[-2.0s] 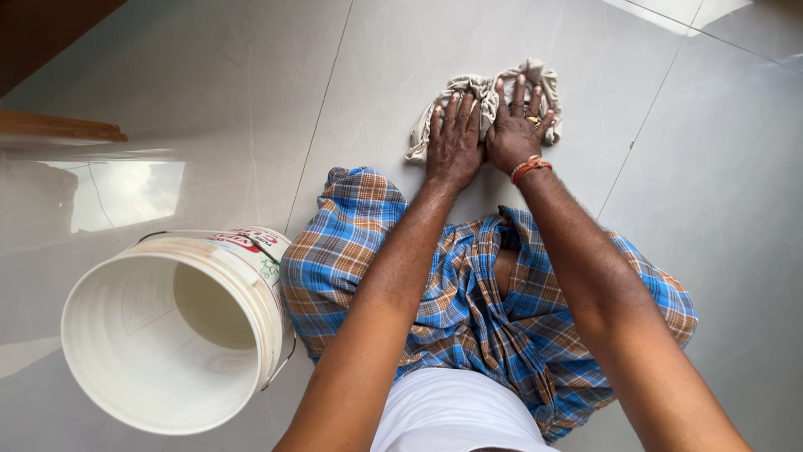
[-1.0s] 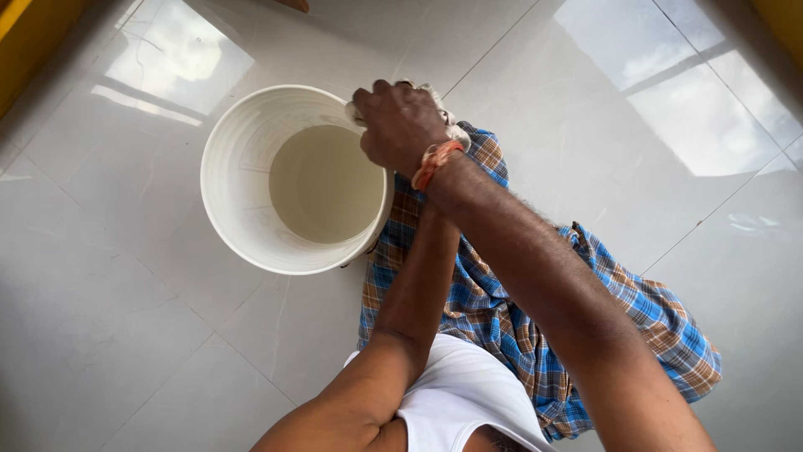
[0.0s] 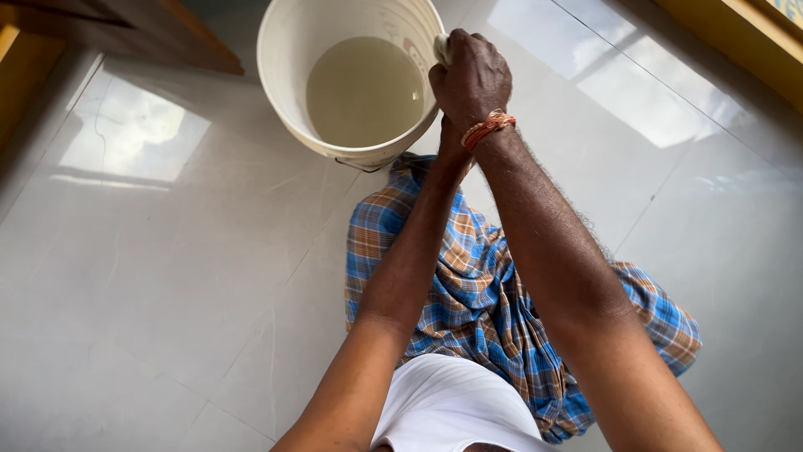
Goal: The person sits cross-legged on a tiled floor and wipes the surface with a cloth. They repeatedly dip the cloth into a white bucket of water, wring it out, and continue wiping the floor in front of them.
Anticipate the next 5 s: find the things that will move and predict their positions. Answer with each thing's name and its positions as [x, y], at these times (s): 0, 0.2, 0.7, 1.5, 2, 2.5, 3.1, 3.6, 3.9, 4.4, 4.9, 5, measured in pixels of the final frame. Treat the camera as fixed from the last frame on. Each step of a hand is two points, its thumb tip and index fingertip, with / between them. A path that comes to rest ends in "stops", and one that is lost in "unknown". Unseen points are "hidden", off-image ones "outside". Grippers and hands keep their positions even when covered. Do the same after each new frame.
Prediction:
grey-white cloth: [444, 53] [475, 59] [515, 97] [467, 91] [487, 87] [477, 77] [471, 83] [489, 53] [500, 24] [476, 32] [487, 17] [490, 27]
white plastic bucket: [354, 78] [388, 66] [441, 66] [458, 55] stops
left hand: [491, 109]/[480, 92] [510, 132]/[498, 107] [518, 163]/[512, 158] [449, 60]/[457, 44] outside/[468, 1] outside/[457, 2] outside/[458, 10] [474, 55]/[494, 18] [488, 29]/[488, 6] [468, 15]/outside [443, 15]/outside [464, 33]/outside
right hand: [444, 66]/[451, 54] [471, 75]/[483, 66] [506, 104]/[520, 104] [476, 66]/[482, 56] [463, 117]/[469, 109] [483, 80]/[483, 65] [472, 126]/[467, 117] [504, 35]/[499, 33] [522, 16]/[521, 5] [456, 77]/[474, 18] [496, 28]/[499, 5] [492, 39]/outside

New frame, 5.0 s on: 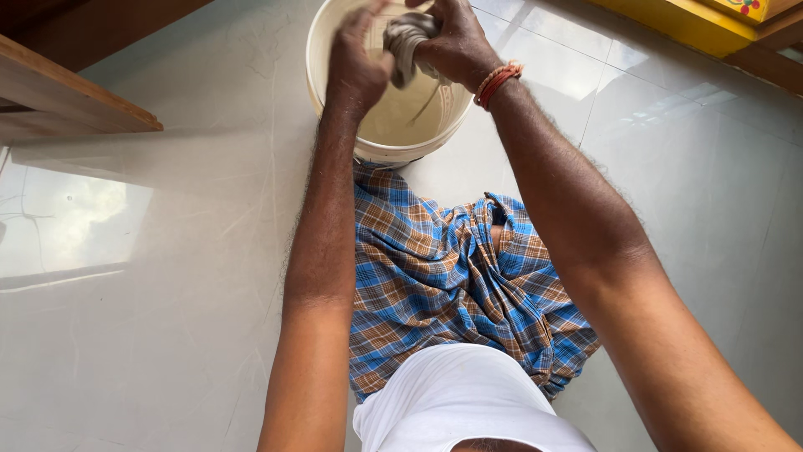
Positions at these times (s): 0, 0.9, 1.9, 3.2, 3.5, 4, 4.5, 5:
grey-white cloth: [409, 44] [415, 43] [415, 43] [402, 85] [395, 89] [395, 70] [396, 89] [385, 101]
left hand: [384, 53]/[383, 2] [398, 47]/[393, 12] [402, 40]/[393, 21] [393, 95]/[390, 72] [381, 108]/[381, 95] [382, 80]/[387, 44] [386, 90]/[384, 78] [372, 116]/[376, 99]
right hand: [414, 55]/[416, 4] [394, 64]/[398, 17] [396, 73]/[406, 17] [399, 107]/[410, 99] [399, 105]/[404, 101] [390, 82]/[402, 59] [386, 106]/[399, 96] [394, 90]/[399, 91]

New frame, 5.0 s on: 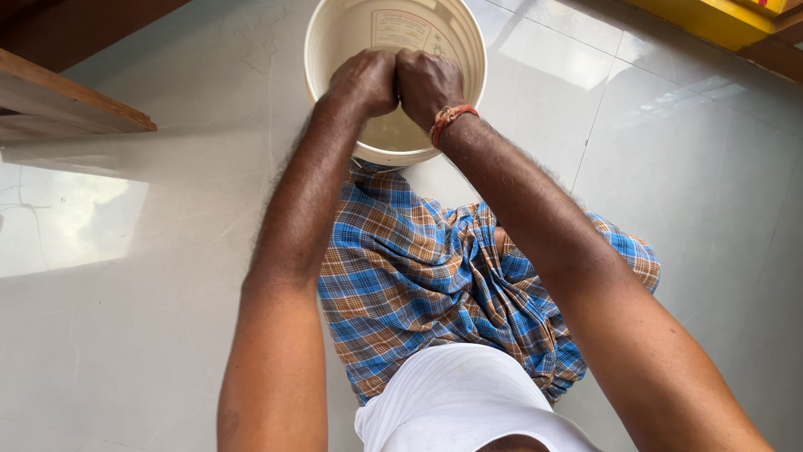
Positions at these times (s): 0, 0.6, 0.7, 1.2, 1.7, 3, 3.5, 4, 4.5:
grey-white cloth: [398, 83] [379, 50] [356, 48] [322, 3] [440, 46] [449, 105] [463, 113] [458, 122] [450, 113]
white plastic bucket: [395, 78] [371, 67] [347, 66] [274, 65] [264, 69] stops
left hand: [384, 100]/[387, 81] [324, 69]/[309, 38] [304, 72]/[287, 41] [283, 42]/[271, 46] [435, 48]/[424, 36] [438, 109]/[420, 89] [415, 118]/[420, 94] [456, 125]/[456, 136] [438, 104]/[443, 110]
right hand: [407, 71]/[412, 72] [370, 69]/[394, 35] [353, 69]/[377, 31] [317, 15]/outside [454, 44]/[454, 25] [468, 111]/[464, 111] [505, 95]/[493, 99] [481, 103]/[484, 96] [476, 110]/[481, 99]

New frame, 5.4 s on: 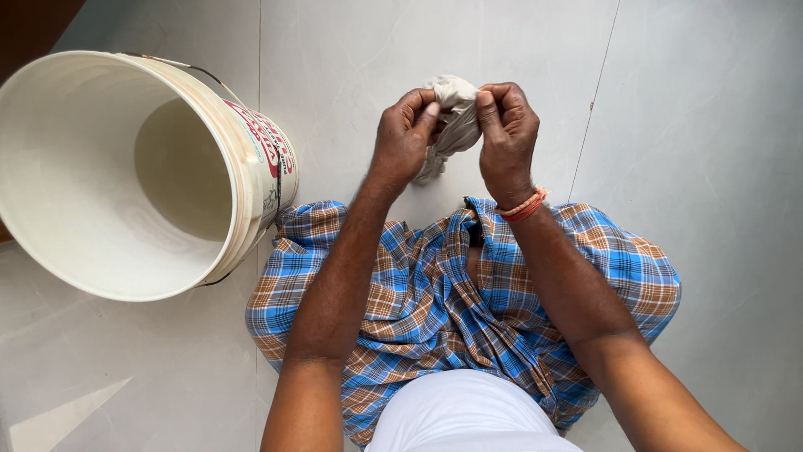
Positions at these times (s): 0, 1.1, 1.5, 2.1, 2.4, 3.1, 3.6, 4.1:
grey-white cloth: [452, 116] [455, 103] [454, 28] outside [462, 42] [467, 83] [463, 34] [458, 38]
left hand: [434, 106]/[447, 97] [443, 94]/[449, 104] [436, 11]/[435, 12] outside [433, 5]/outside [462, 50]/[489, 43] [453, 26]/[461, 21] [447, 29]/[452, 24]
right hand: [486, 92]/[478, 99] [487, 79]/[487, 53] [459, 11]/outside outside outside outside outside [517, 3]/outside

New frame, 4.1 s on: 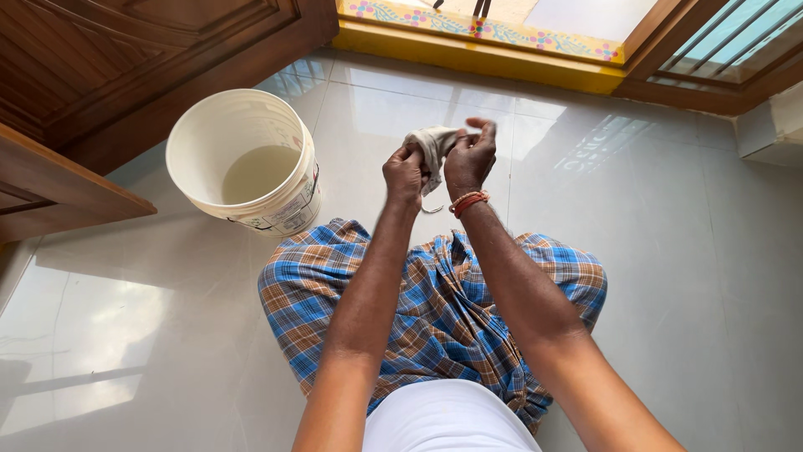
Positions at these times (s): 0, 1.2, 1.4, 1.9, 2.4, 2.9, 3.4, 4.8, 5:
grey-white cloth: [430, 151] [384, 106] [350, 156] [347, 169] [398, 83] [389, 165] [388, 145] [399, 176] [397, 172]
left hand: [423, 147]/[426, 144] [355, 62]/[339, 58] [346, 177]/[324, 159] [356, 210]/[345, 189] [357, 92]/[361, 77] [380, 213]/[371, 199] [386, 172]/[372, 148] [393, 191]/[375, 168] [391, 194]/[374, 172]
right hand: [463, 130]/[470, 123] [502, 36]/[508, 28] [438, 124]/[440, 116] [398, 184]/[387, 172] [431, 66]/[427, 64] [424, 205]/[424, 184] [393, 169]/[399, 142] [395, 195]/[403, 169] [393, 199]/[401, 172]

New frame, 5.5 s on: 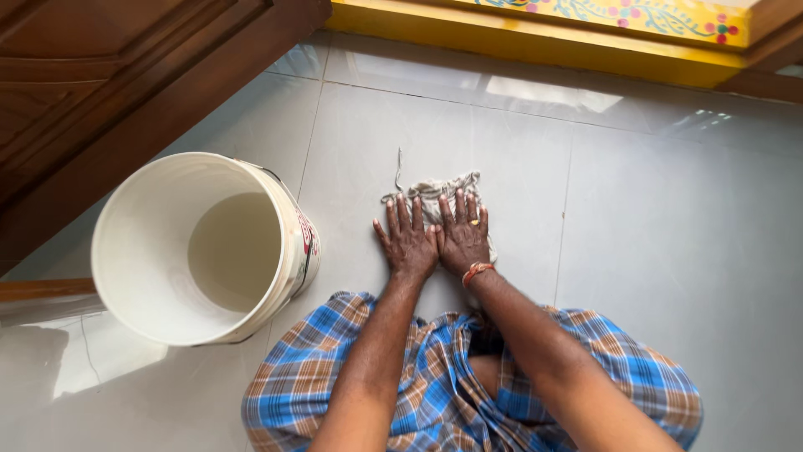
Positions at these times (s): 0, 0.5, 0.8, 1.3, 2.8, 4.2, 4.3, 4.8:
grey-white cloth: [439, 208] [413, 124] [411, 173] [433, 221] [451, 219] [476, 83] [479, 79] [474, 119]
left hand: [434, 226]/[414, 199] [403, 143]/[377, 116] [406, 199]/[376, 177] [436, 238]/[414, 214] [447, 244]/[428, 215] [477, 108]/[463, 70] [480, 106]/[465, 67] [476, 144]/[465, 111]
right hand: [435, 227]/[444, 195] [407, 142]/[417, 106] [407, 201]/[413, 167] [436, 240]/[453, 211] [449, 242]/[465, 211] [474, 98]/[494, 64] [476, 93]/[496, 59] [474, 137]/[493, 106]

